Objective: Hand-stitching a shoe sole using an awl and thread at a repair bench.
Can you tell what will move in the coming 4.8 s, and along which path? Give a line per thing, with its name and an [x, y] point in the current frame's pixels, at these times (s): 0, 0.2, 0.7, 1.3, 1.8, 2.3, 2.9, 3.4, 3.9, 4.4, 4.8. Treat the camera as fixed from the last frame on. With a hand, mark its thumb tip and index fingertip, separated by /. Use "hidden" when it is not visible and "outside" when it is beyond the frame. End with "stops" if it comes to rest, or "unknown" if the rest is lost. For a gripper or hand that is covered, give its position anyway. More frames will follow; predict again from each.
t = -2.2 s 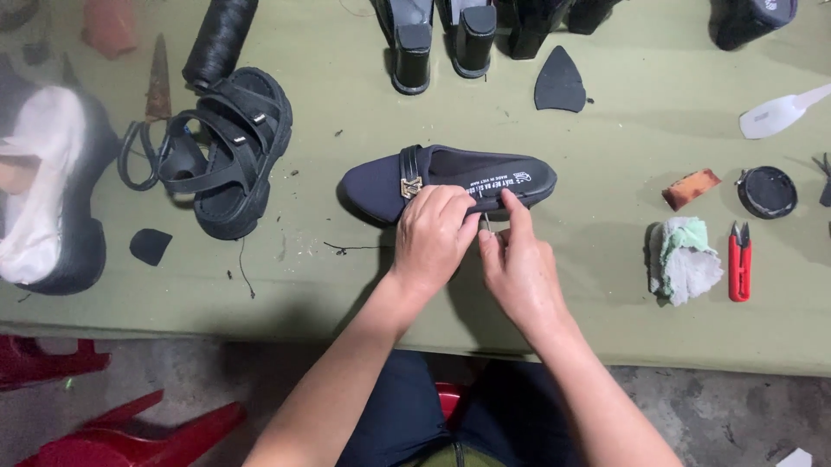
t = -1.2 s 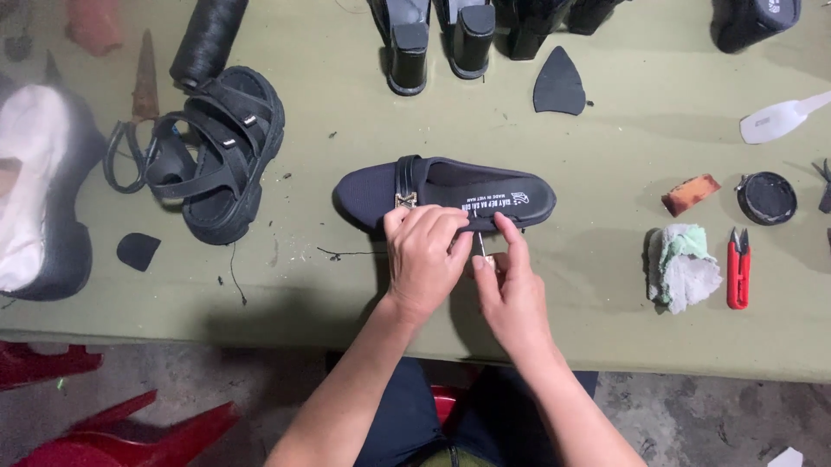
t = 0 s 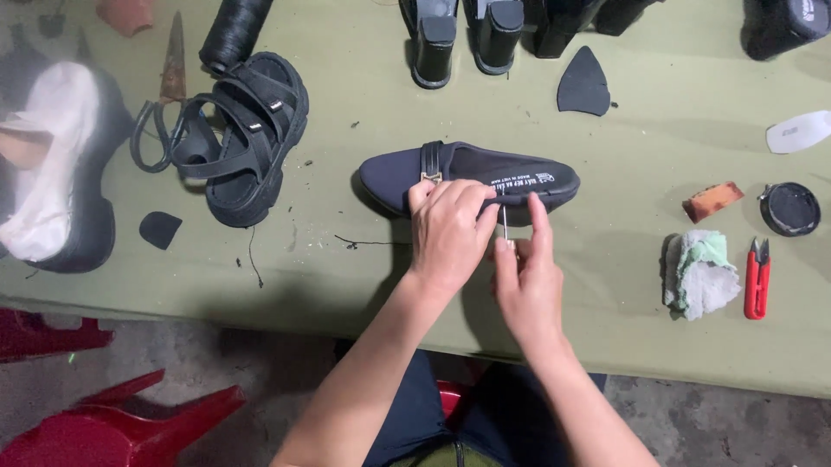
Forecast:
navy mule shoe with gold buckle: [469, 176] [460, 183] [457, 189] [463, 172] [465, 173] [464, 175] [463, 172] [455, 179] stops
wooden-handled awl: [508, 246] [502, 266] [501, 276] [514, 238] [529, 270] [516, 263] [530, 230] [536, 246] [507, 243] [519, 225] [548, 205]
left hand: [493, 205]/[491, 198] [485, 217]/[481, 211] [479, 225]/[478, 220] [480, 200]/[487, 191] [482, 198]/[487, 187] [482, 202]/[487, 193] [486, 183]/[492, 174] [482, 183]/[485, 175] [488, 177]/[484, 174] stops
right hand: [507, 246]/[536, 200] [497, 271]/[532, 227] [502, 274]/[493, 254] [518, 263]/[516, 234] [531, 250]/[503, 238] [509, 269]/[510, 249] [532, 246]/[530, 224] [541, 230]/[514, 207] [512, 231]/[505, 213] [522, 244]/[521, 221] [556, 225]/[553, 195]

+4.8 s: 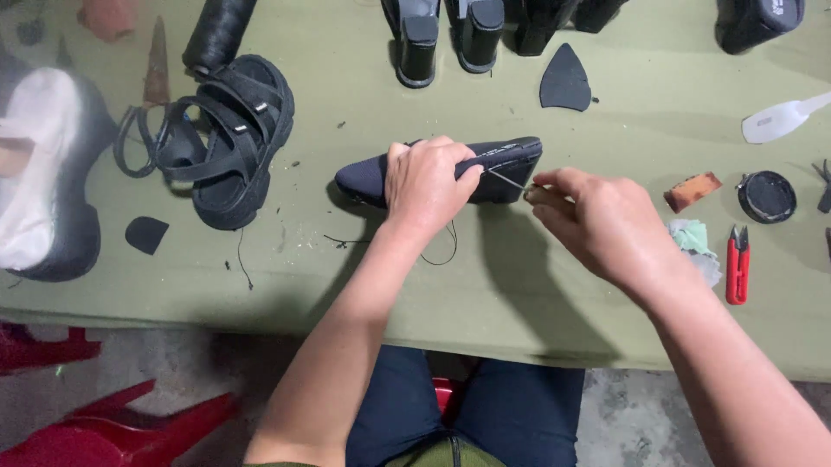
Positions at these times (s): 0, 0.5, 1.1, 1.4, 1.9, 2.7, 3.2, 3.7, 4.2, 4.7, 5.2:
wooden-handled awl: [536, 195] [523, 202] [530, 215] [525, 214] [529, 232] [531, 234] [505, 241] [481, 238] [484, 245] [497, 239] [473, 240]
right hand: [545, 213]/[541, 185] [533, 219]/[535, 212] [539, 218]/[524, 220] [530, 237]/[528, 209] [541, 232]/[518, 228] [545, 239]/[529, 222] [501, 253]/[516, 225] [474, 248]/[477, 231] [488, 245]/[469, 235] [492, 247]/[498, 231] [469, 242]/[471, 237]

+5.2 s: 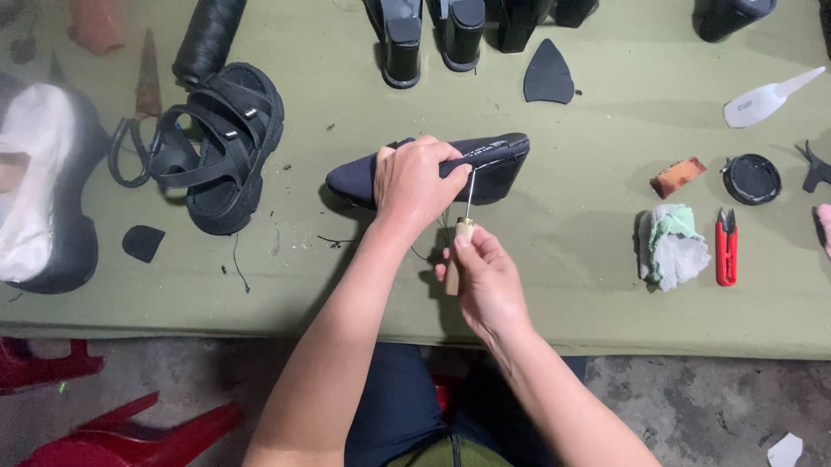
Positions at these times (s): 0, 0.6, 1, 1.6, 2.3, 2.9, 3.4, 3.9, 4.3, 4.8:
navy mule shoe with gold buckle: [430, 170] [429, 168] [429, 167] [434, 182] [437, 220] [435, 221] [434, 236] [436, 239] [436, 240] [437, 231]
wooden-handled awl: [462, 233] [458, 231] [456, 239] [511, 245] [587, 228] [550, 226] [553, 250] [555, 250] [556, 248] [554, 232]
left hand: [463, 166]/[463, 164] [463, 162]/[461, 160] [462, 156]/[461, 159] [466, 205]/[467, 193] [441, 259]/[450, 255] [438, 258]/[441, 239] [433, 270]/[443, 269] [416, 273]/[425, 276] [404, 272]/[415, 274] [450, 262]/[457, 250]
right hand: [458, 235]/[460, 230] [464, 226]/[451, 222] [448, 243]/[455, 231] [515, 241]/[509, 235] [571, 244]/[589, 217] [513, 233]/[534, 205] [514, 255]/[533, 226] [516, 255]/[532, 226] [518, 253]/[534, 224] [518, 241]/[535, 212]

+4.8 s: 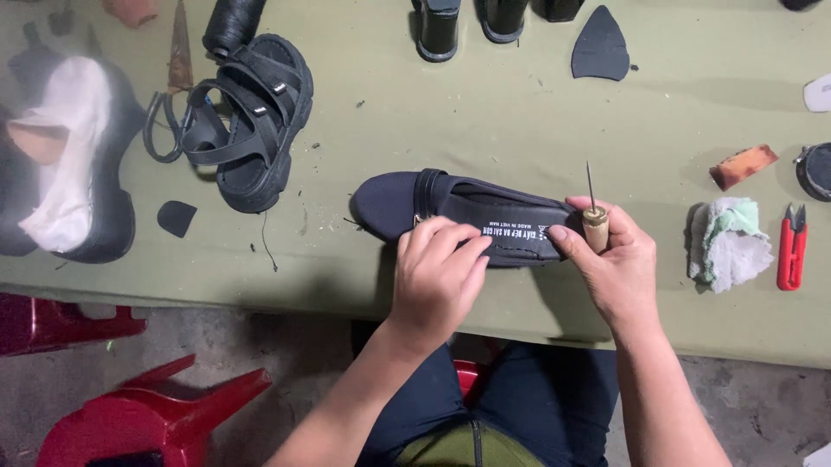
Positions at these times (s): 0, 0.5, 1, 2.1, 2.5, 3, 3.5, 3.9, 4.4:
navy mule shoe with gold buckle: [467, 218] [468, 190] [469, 197] [464, 205] [458, 198] [448, 186] [451, 189] [475, 187] [458, 241]
wooden-handled awl: [595, 223] [591, 193] [589, 163] [588, 193] [595, 200] stops
length of black stitching thread: [353, 224] [353, 224] [353, 224] [353, 224] [353, 224] [353, 224] [426, 258] [442, 253] [387, 170]
left hand: [481, 253]/[489, 240] [483, 218]/[487, 209] [480, 233]/[486, 223] [465, 239]/[473, 235] [453, 211]/[465, 196] [419, 238]/[416, 209] [440, 244]/[431, 238] [440, 278]/[436, 273] [314, 125]/[373, 93]
right hand: [556, 232]/[576, 201] [560, 207]/[573, 173] [589, 169]/[591, 149] [608, 193]/[597, 171] [523, 238]/[526, 204] [520, 252]/[507, 245] [506, 288]/[513, 263] [541, 290]/[562, 262] [535, 321]/[541, 296]

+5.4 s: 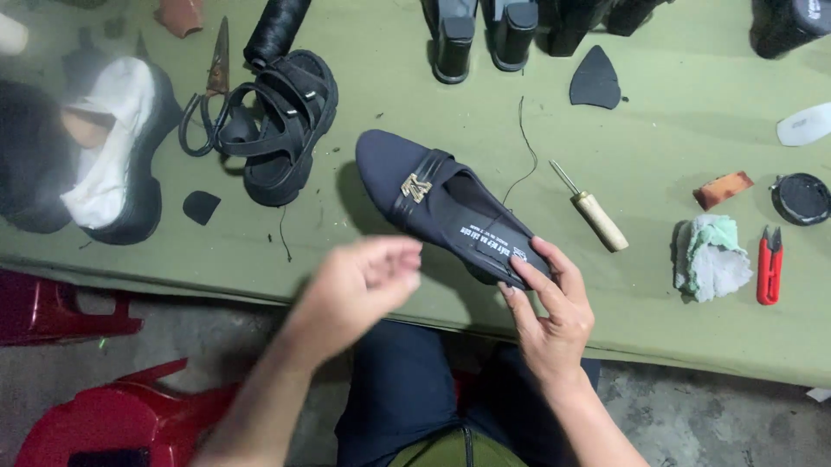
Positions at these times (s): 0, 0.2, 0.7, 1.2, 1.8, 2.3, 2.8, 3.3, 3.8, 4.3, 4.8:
navy mule shoe with gold buckle: [452, 208] [426, 203] [428, 205] [412, 206] [452, 228] [450, 235] [461, 246] [437, 222] [479, 184] stops
length of black stitching thread: [534, 161] [534, 161] [534, 161] [534, 161] [505, 179] [492, 180] [419, 251] [430, 192] stops
left hand: [411, 286]/[420, 248] [436, 303]/[405, 259] [459, 276]/[455, 252] [428, 282]/[423, 251] [450, 307]/[439, 258] [447, 309]/[445, 274] [454, 330]/[453, 292] [434, 324]/[439, 276] [432, 307]/[397, 248] [434, 292]/[422, 269] [435, 295]/[422, 285]
right hand: [505, 283]/[518, 260] [487, 283]/[497, 257] [473, 302]/[485, 282] [465, 275]/[461, 255] [436, 259]/[438, 256] [439, 238]/[441, 232] [428, 147]/[427, 146] [488, 286]/[490, 229] [469, 293]/[468, 253] [461, 286]/[465, 254] [458, 285]/[461, 253]

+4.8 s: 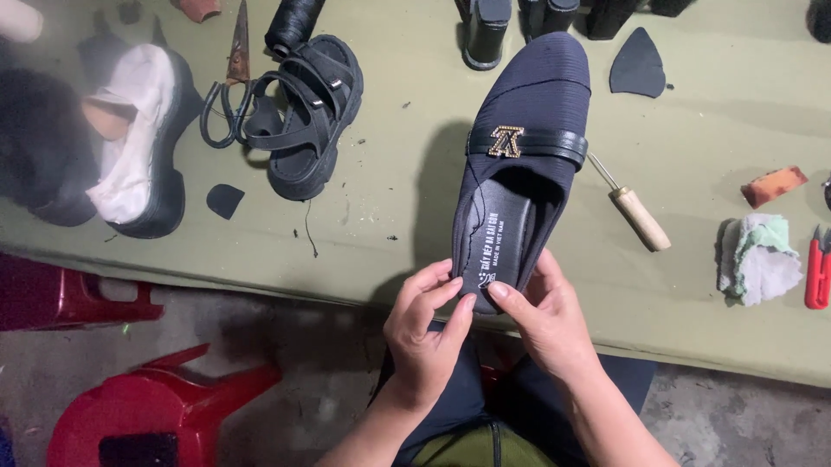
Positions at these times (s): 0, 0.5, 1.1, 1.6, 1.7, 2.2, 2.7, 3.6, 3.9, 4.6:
navy mule shoe with gold buckle: [519, 175] [507, 183] [478, 197] [476, 198] [477, 200] [482, 188] [481, 189] [468, 210] [482, 204] [479, 210]
length of black stitching thread: [476, 184] [476, 184] [445, 221] [442, 220] [443, 219] [445, 234] [445, 240] [457, 246] stops
left hand: [470, 295]/[459, 285] [453, 273]/[447, 268] [445, 229]/[442, 228] [436, 224]/[435, 221] [437, 226]/[436, 220] [454, 267]/[439, 249] [446, 268]/[443, 259] [460, 270]/[457, 263] [475, 294]/[457, 269] [482, 302]/[462, 273]
right hand: [495, 285]/[497, 251] [484, 288]/[503, 239] [470, 301]/[488, 245] [469, 300]/[484, 246] [467, 298]/[484, 247] [471, 290]/[491, 236] [480, 293]/[492, 240] [507, 273]/[479, 273] [511, 255]/[487, 262] [502, 306]/[501, 267]

